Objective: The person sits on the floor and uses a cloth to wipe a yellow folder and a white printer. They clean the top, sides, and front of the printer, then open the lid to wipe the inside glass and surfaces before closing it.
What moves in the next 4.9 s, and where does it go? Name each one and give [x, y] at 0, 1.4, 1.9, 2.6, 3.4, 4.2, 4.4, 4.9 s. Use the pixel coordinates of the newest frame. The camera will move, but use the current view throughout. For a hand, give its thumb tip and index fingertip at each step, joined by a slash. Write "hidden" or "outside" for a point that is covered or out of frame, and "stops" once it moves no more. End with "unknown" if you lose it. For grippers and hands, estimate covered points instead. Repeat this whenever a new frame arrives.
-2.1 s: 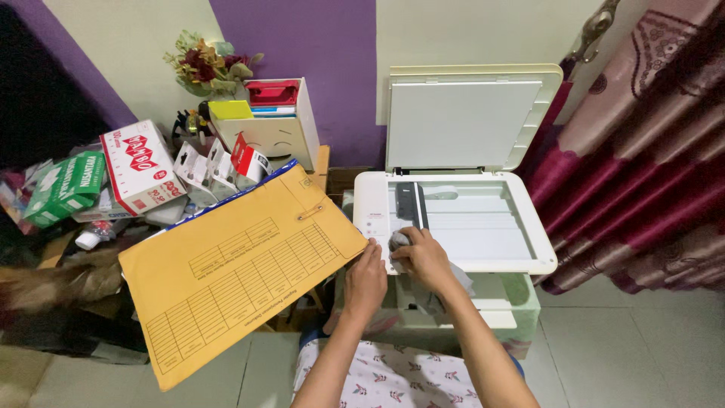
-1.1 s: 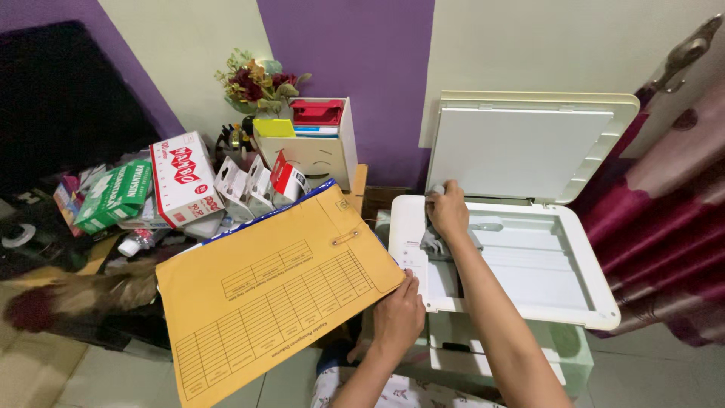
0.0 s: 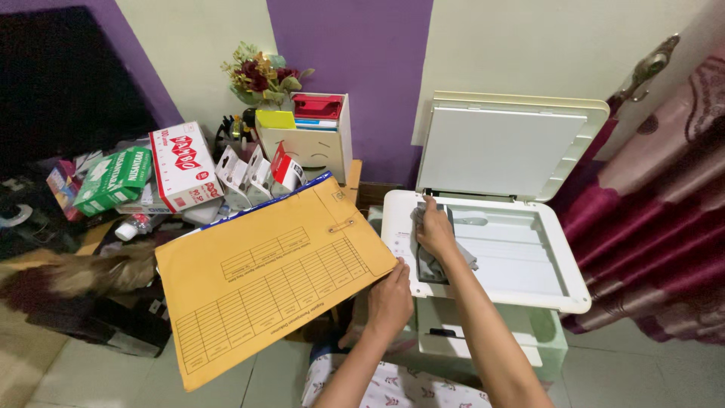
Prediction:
grey cleaning cloth: [432, 256] [427, 310] [432, 251] [471, 322] [497, 324] [512, 298] [576, 338] [607, 311]
left hand: [405, 284]/[404, 265] [405, 285]/[399, 260] [405, 285]/[399, 259] [403, 287]/[400, 259] [416, 297]/[419, 278] [447, 300]/[454, 287] [457, 301]/[466, 290] [505, 313]/[519, 289]
right hand: [424, 227]/[428, 196] [424, 287]/[418, 266] [425, 217]/[424, 200] [421, 295]/[421, 289] [457, 308]/[454, 290] [494, 318]/[494, 293] [554, 326]/[559, 302] [571, 273]/[568, 263]

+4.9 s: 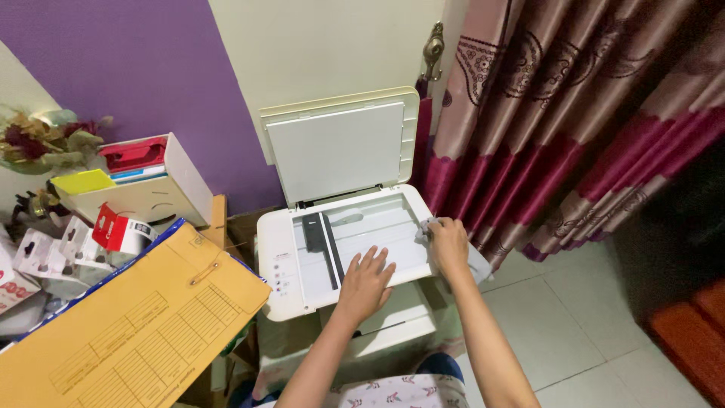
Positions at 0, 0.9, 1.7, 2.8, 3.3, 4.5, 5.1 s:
grey cleaning cloth: [467, 256] [446, 234] [393, 298] [370, 306] [392, 331] [371, 318] [474, 315]
left hand: [388, 292]/[393, 265] [391, 292]/[396, 264] [323, 306]/[331, 287] [296, 323]/[303, 292] [305, 345]/[296, 329] [333, 336]/[333, 324] [344, 340]/[332, 331]
right hand: [433, 235]/[429, 227] [437, 212]/[429, 210] [418, 280]/[413, 273] [394, 278]/[385, 273] [388, 306]/[388, 295] [330, 312]/[331, 298] [461, 334]/[455, 311]

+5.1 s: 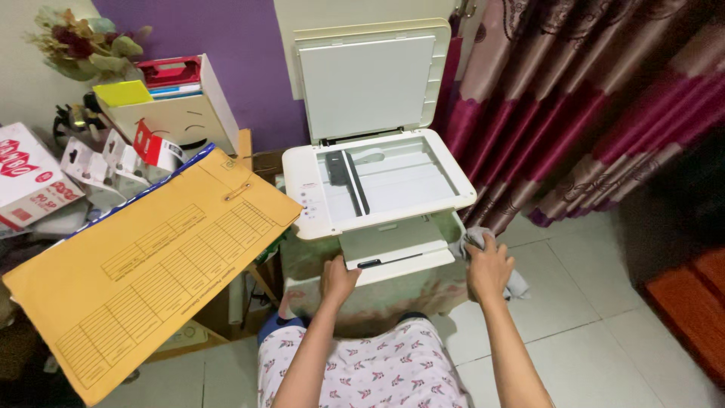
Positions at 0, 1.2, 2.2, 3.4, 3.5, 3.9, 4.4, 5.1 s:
grey cleaning cloth: [485, 249] [497, 247] [449, 252] [371, 261] [361, 276] [351, 284] [423, 187] [432, 197]
left hand: [360, 270]/[347, 263] [375, 274]/[388, 249] [350, 286]/[346, 260] [295, 280]/[286, 269] [290, 279]/[282, 271] [291, 277]/[285, 270] [350, 266]/[344, 255] [352, 269]/[346, 258]
right hand: [471, 267]/[467, 246] [481, 258]/[478, 236] [446, 264]/[442, 252] [349, 256]/[350, 254] [322, 268]/[325, 268] [377, 277]/[357, 277] [426, 195]/[417, 180] [366, 267]/[367, 264]

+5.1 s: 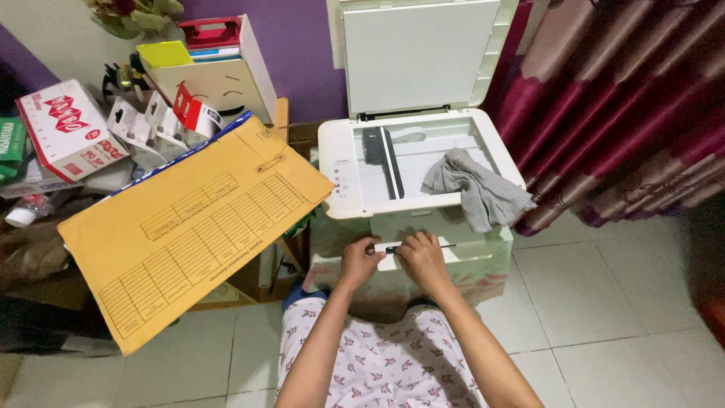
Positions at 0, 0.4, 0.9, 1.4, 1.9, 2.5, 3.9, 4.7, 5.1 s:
grey cleaning cloth: [476, 188] [476, 188] [476, 188] [476, 188] [476, 188] [473, 211] [435, 250] [445, 269] [433, 254]
dark printer tray extender: [393, 249] [392, 251] [397, 259] [443, 275] [456, 282] [453, 278] [449, 294] [448, 286] [447, 286]
left hand: [383, 255]/[377, 243] [384, 256]/[378, 243] [382, 254]/[379, 243] [382, 253]/[377, 241] [397, 260]/[388, 242] [442, 290]/[432, 273] [429, 287]/[437, 276] [438, 288]/[444, 277] [440, 296]/[429, 274]
right hand: [398, 256]/[400, 253] [399, 255]/[402, 253] [395, 280]/[403, 262] [457, 302]/[459, 299] [499, 265]/[495, 252] [481, 226]/[465, 203] [447, 273]/[430, 257] [454, 287]/[443, 272] [442, 270]/[433, 257]

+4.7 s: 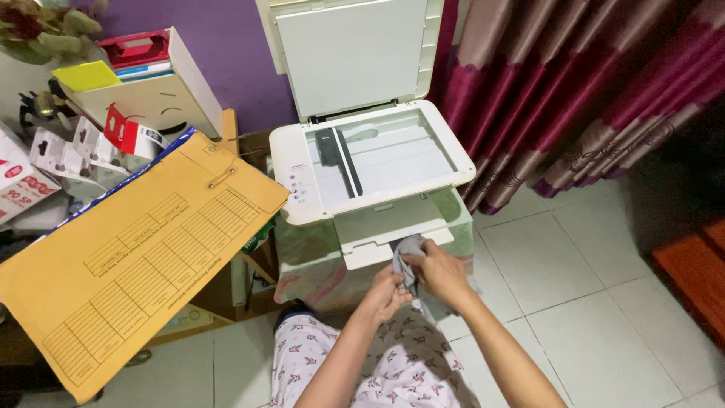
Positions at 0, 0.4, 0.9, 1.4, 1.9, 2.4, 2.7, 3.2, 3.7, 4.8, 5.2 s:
grey cleaning cloth: [408, 256] [395, 244] [428, 226] [434, 244] [411, 257] [419, 262] [409, 239] [369, 250] [365, 244] [402, 229] [417, 231]
left hand: [404, 276]/[410, 265] [407, 284]/[395, 264] [408, 283]/[404, 264] [406, 282]/[402, 263] [406, 283]/[410, 267] [400, 281]/[404, 266] [348, 263]/[343, 257] [344, 265]/[340, 246] [346, 261]/[342, 246] [349, 250]/[332, 244] [355, 242]/[353, 249]
right hand: [417, 272]/[404, 259] [404, 257]/[393, 246] [431, 241]/[426, 239] [441, 261]/[429, 244] [424, 278]/[411, 261] [436, 279]/[422, 264] [416, 256]/[406, 245] [366, 269]/[359, 258] [370, 259]/[364, 250] [361, 209]/[363, 203] [372, 207]/[379, 208]

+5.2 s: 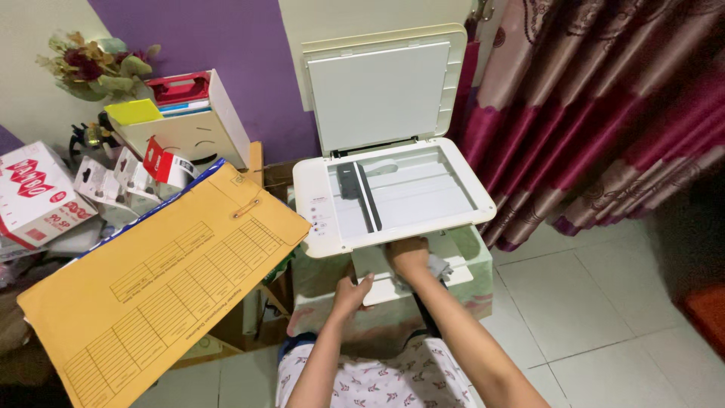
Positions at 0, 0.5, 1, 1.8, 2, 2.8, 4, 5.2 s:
grey cleaning cloth: [435, 267] [444, 265] [450, 260] [462, 274] [459, 276] [467, 272] [459, 274] [352, 346]
dark printer tray extender: [424, 311] [424, 311] [424, 311] [424, 311] [424, 311] [434, 298] [432, 300] [397, 285]
left hand: [372, 276]/[370, 283] [371, 275]/[370, 289] [372, 274]/[370, 288] [373, 275]/[367, 285] [373, 280]/[357, 284] [460, 331]/[467, 321] [362, 282]/[354, 277] [366, 281]/[364, 275]
right hand: [390, 241]/[397, 242] [411, 240]/[418, 234] [453, 273]/[445, 262] [466, 297]/[456, 274] [472, 295]/[456, 275] [472, 292]/[463, 272] [466, 291]/[456, 274] [363, 345]/[353, 336]

